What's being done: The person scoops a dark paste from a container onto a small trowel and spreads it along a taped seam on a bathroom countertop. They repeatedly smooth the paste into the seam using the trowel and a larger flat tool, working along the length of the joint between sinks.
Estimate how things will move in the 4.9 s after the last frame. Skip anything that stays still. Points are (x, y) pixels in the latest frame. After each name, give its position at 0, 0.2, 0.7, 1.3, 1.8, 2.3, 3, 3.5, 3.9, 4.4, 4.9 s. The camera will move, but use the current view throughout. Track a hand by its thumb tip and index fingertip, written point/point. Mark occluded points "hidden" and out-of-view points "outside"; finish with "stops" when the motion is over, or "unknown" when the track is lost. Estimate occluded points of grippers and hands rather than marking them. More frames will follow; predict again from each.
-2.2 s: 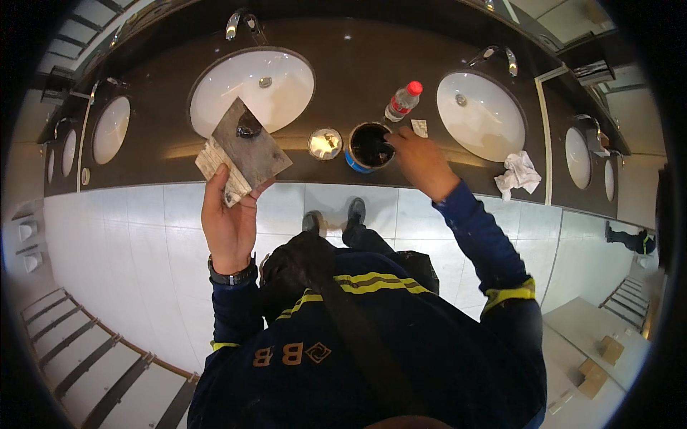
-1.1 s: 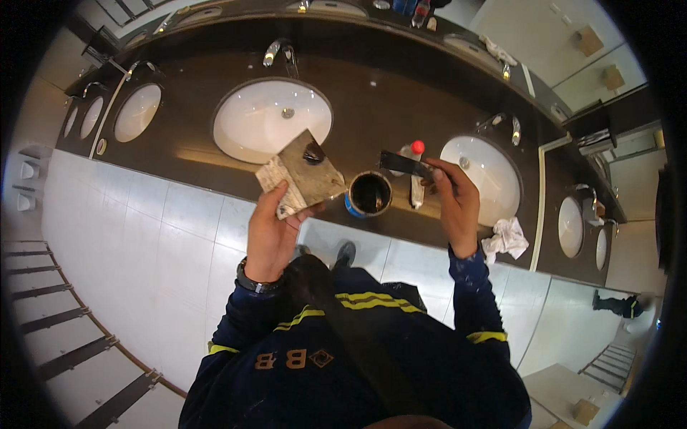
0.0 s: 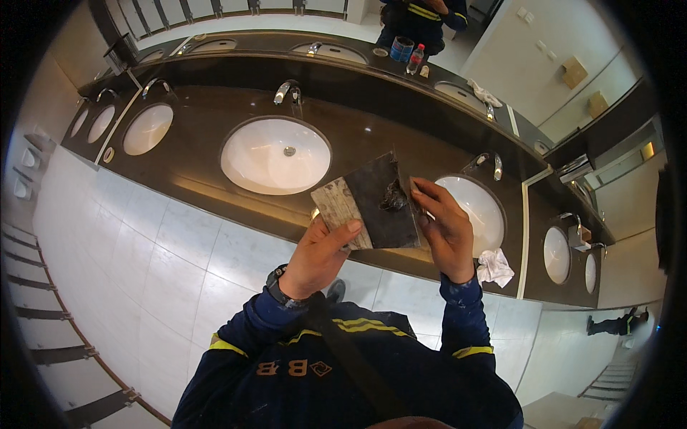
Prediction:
wide metal scraper with wooden grip: (367, 205) (362, 211) (253, 198) (254, 203) (242, 209) (282, 284) (254, 287) (259, 283) (219, 245) (207, 235) (210, 238)
small metal putty knife: (409, 193) (399, 181) (377, 218) (378, 221) stops
small white squeeze tube: (405, 226) (405, 226) (405, 226) (405, 224) (416, 249) (335, 260) (265, 274) (263, 270) (427, 241) (388, 254) (388, 254)
left hand: (353, 224)/(364, 194) (334, 228)/(340, 196) (238, 214)/(239, 189) (238, 218)/(240, 193) (224, 224)/(231, 198) (259, 292)/(276, 274) (235, 293)/(253, 277) (240, 292)/(258, 274) (200, 259)/(214, 233) (191, 251)/(195, 232) (197, 254)/(198, 235)
right hand: (419, 220)/(410, 195) (416, 213)/(408, 190) (377, 242)/(381, 230) (408, 240)/(402, 227) (419, 246)/(419, 248) (335, 260)/(344, 246) (290, 272)/(297, 259) (295, 265)/(298, 259) (424, 233)/(436, 224) (392, 233)/(402, 227) (383, 238)/(388, 231)

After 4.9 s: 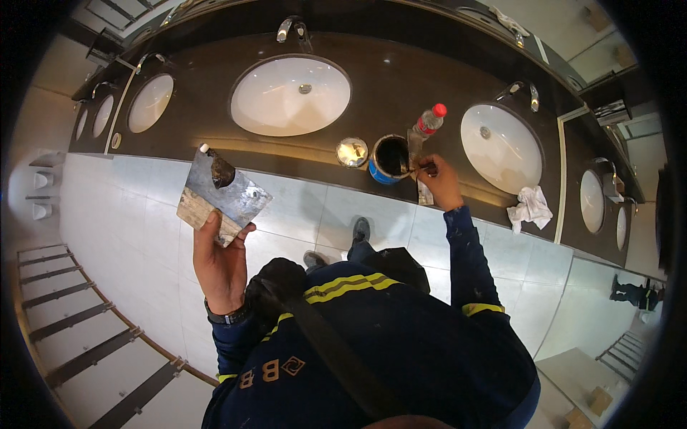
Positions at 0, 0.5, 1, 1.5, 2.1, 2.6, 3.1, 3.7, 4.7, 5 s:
wide metal scraper with wooden grip: (221, 196) (166, 248) (117, 301) (111, 288) (78, 267) (72, 279) (62, 271) (54, 237) (53, 231) (50, 232)
small metal putty knife: (415, 153) (440, 153) (155, 259) (103, 273) (68, 253) (63, 269) (50, 255) (47, 230) (51, 209) (52, 226)
left hand: (208, 217)/(208, 195) (162, 267)/(161, 247) (114, 311)/(115, 297) (120, 295)/(106, 288) (80, 279)/(78, 267) (73, 287)/(73, 281) (63, 278)/(64, 271) (54, 243)/(55, 238) (55, 238)/(55, 232) (52, 238)/(52, 232)
right hand: (416, 171)/(421, 163) (450, 155)/(446, 152) (175, 244)/(175, 238) (113, 261)/(116, 263) (78, 243)/(68, 244) (72, 262)/(65, 265) (59, 249)/(52, 252) (56, 225)/(50, 228) (56, 206)/(56, 203) (56, 220)/(59, 221)

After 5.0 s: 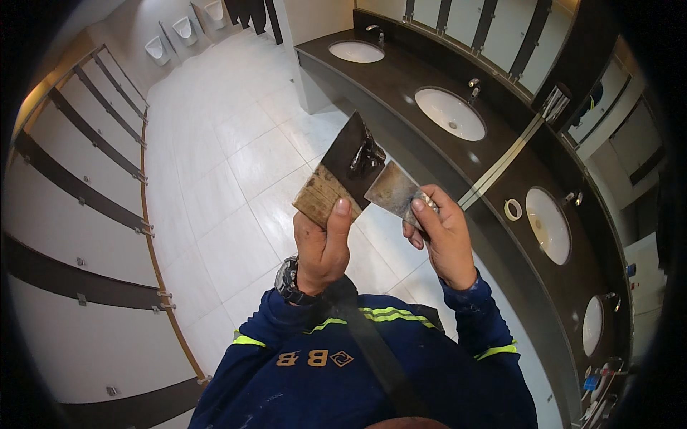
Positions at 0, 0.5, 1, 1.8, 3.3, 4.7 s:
wide metal scraper with wooden grip: (340, 175) (360, 204) (367, 192) (349, 194) (324, 177) (347, 200)
small metal putty knife: (398, 192) (402, 189) (405, 185) (424, 190) (425, 184) (436, 176)
left hand: (340, 205)/(345, 186) (364, 232)/(367, 205) (341, 203)/(363, 183) (333, 201)/(346, 191) (322, 204)/(335, 195) (330, 217)/(342, 194)
right hand: (416, 200)/(407, 204) (423, 193)/(408, 194) (429, 215)/(410, 179) (431, 241)/(411, 201) (442, 195)/(431, 191) (452, 226)/(433, 183)

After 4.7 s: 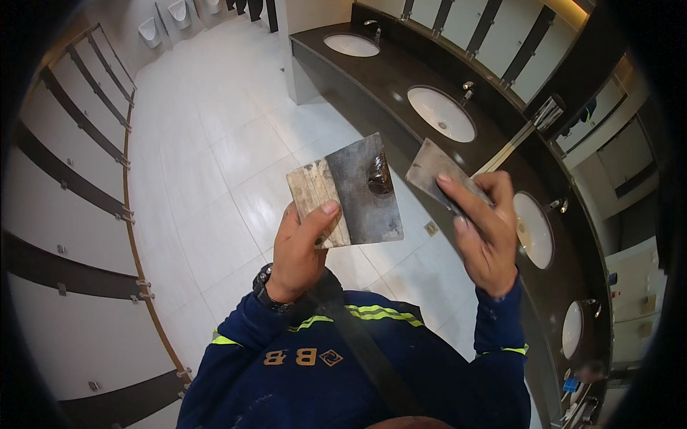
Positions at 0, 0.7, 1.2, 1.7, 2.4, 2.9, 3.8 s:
wide metal scraper with wooden grip: (346, 193) (343, 195) (352, 203) (342, 193) (347, 214) (341, 205) (334, 203)
small metal putty knife: (439, 175) (394, 180) (402, 195) (398, 206) (420, 188) (421, 187) (398, 189)
left hand: (328, 210)/(339, 186) (331, 205)/(347, 196) (332, 207)/(349, 187) (341, 214)/(348, 223) (337, 230)/(344, 211) (316, 211)/(334, 189) (319, 205)/(335, 197)
right hand: (451, 226)/(437, 182) (432, 234)/(407, 191) (411, 218)/(399, 191) (415, 213)/(408, 214) (434, 213)/(420, 187) (434, 227)/(420, 195) (418, 234)/(396, 194)

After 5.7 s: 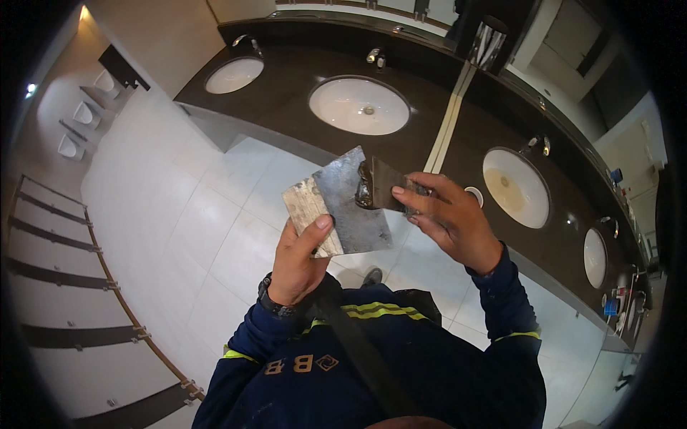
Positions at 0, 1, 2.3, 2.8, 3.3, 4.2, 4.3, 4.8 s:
wide metal scraper with wooden grip: (337, 204) (380, 80) (342, 162) (349, 162) (356, 160) (418, 117) (420, 116) (383, 134)
small metal putty knife: (395, 188) (411, 77) (458, 101) (458, 104) (459, 104) (448, 99) (447, 103) (464, 101)
left hand: (319, 217)/(326, 187) (363, 80)/(374, 75) (337, 160)/(330, 159) (344, 160)/(338, 159) (352, 158)/(344, 157) (417, 114)/(415, 116) (419, 114)/(417, 116) (379, 134)/(371, 134)
right hand: (417, 219)/(397, 195) (418, 101)/(411, 71) (466, 108)/(460, 100) (465, 109)/(460, 103) (467, 111)/(461, 105) (467, 106)/(453, 96) (466, 108)/(452, 98) (473, 110)/(467, 103)

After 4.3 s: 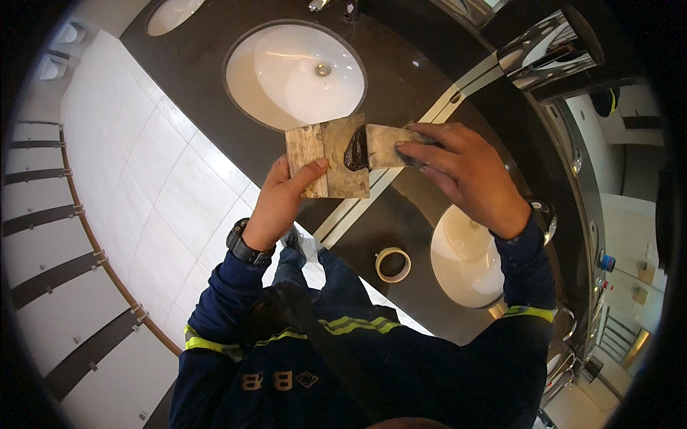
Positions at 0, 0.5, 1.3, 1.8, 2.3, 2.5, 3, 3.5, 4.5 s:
wide metal scraper with wooden grip: (328, 158) (268, 166) (249, 201) (245, 206) (253, 201) (252, 199) (301, 176) (279, 180) (291, 180)
small metal putty knife: (394, 146) (465, 109) (459, 102) (461, 102) (451, 110) (454, 117) (374, 158) (416, 128) (401, 141)
left hand: (322, 159)/(330, 150) (251, 176)/(253, 159) (236, 206)/(240, 195) (235, 213)/(236, 201) (239, 208)/(242, 196) (238, 205)/(242, 195) (294, 182)/(295, 172) (269, 186)/(270, 177) (282, 185)/(284, 180)
right hand: (433, 167)/(408, 145) (473, 127)/(470, 113) (466, 116)/(463, 103) (471, 121)/(469, 110) (460, 127)/(456, 114) (463, 130)/(461, 125) (409, 175)/(389, 154) (434, 151)/(426, 136) (426, 163)/(415, 145)

